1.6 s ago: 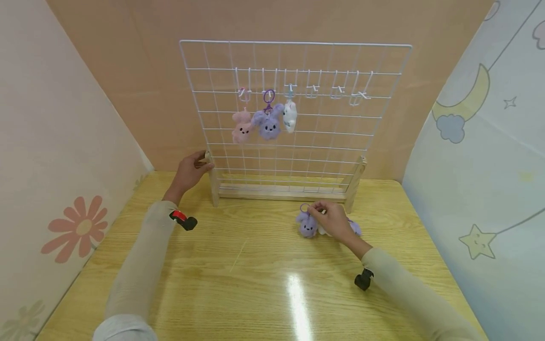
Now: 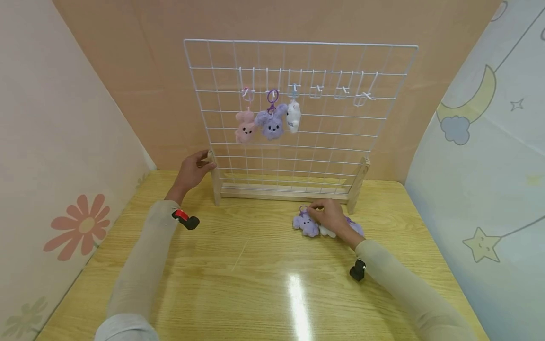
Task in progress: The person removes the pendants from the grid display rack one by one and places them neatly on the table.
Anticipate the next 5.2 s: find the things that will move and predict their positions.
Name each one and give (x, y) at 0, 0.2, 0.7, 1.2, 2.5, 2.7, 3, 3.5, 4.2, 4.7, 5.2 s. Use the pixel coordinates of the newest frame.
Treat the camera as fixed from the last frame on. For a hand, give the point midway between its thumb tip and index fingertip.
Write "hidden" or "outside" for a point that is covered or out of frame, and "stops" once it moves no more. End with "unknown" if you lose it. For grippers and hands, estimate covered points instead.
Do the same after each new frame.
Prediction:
white plush bear pendant: (293, 116) (293, 116) (293, 116) (293, 116) (293, 116) (293, 116) (293, 116) (292, 118) (293, 117) (293, 121) (293, 140)
right hand: (311, 211) (311, 212) (314, 200) (316, 176) (305, 107) (302, 101) (298, 96) (297, 93) (301, 95) (303, 99) (301, 120)

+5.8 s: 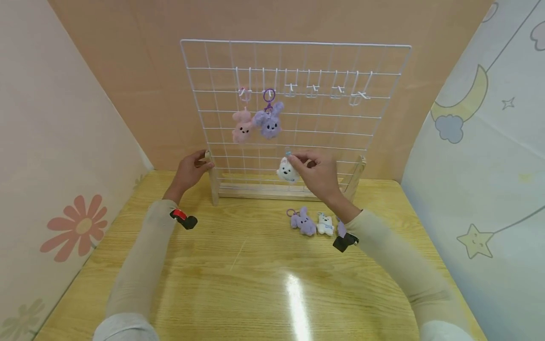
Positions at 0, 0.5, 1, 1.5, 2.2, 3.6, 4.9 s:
white plush bear pendant: (287, 170) (287, 190) (282, 204) (280, 219) (280, 228) (278, 221) (278, 220)
right hand: (293, 158) (292, 180) (287, 196) (282, 213) (281, 221) (281, 210) (289, 181)

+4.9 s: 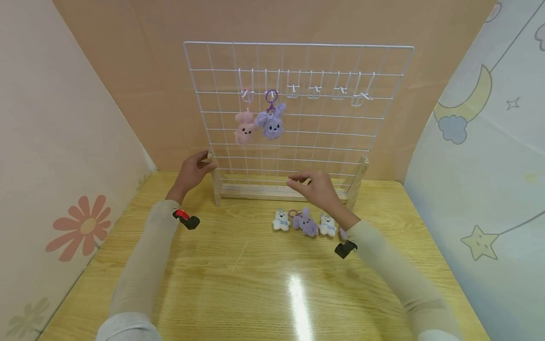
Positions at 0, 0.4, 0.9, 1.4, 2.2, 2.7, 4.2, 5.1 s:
right hand: (292, 182) (292, 160) (290, 124) (285, 103) (278, 93) (276, 93) (277, 94) (281, 98)

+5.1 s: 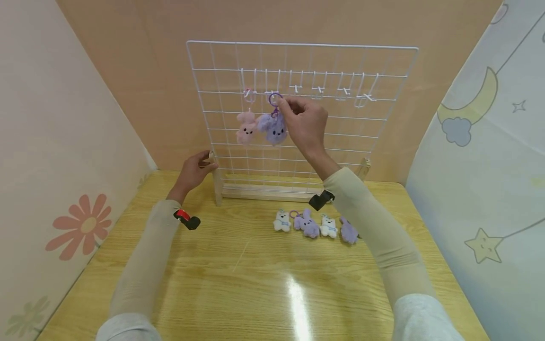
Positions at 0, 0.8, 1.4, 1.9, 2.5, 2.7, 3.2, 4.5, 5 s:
purple plush bunny pendant: (274, 129) (271, 149) (272, 175) (269, 192) (266, 210) (264, 217) (264, 226) stops
right hand: (284, 98) (280, 123) (280, 154) (277, 174) (273, 195) (271, 201) (269, 213) (269, 206) (269, 208)

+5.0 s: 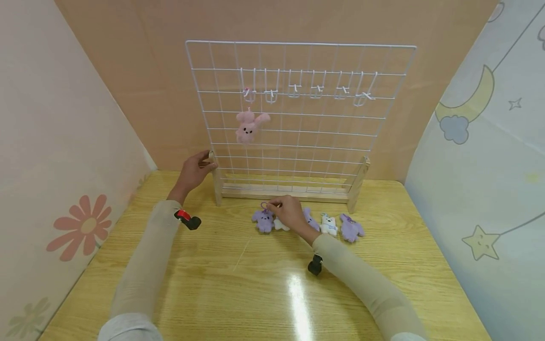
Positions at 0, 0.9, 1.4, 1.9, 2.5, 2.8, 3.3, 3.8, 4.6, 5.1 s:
right hand: (269, 207) (268, 210) (270, 197) (271, 176) (268, 139) (265, 117) (256, 104) (252, 97) stops

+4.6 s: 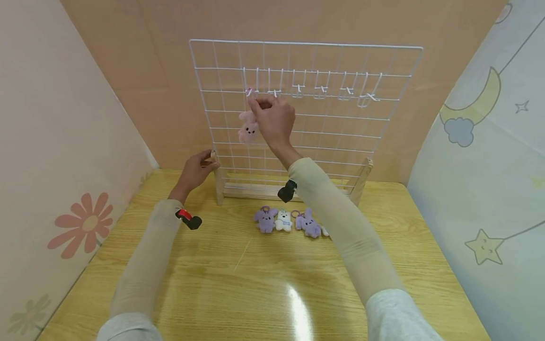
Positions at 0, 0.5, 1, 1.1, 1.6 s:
pink plush bunny pendant: (249, 128) (252, 128) (250, 132) (250, 132) (249, 139)

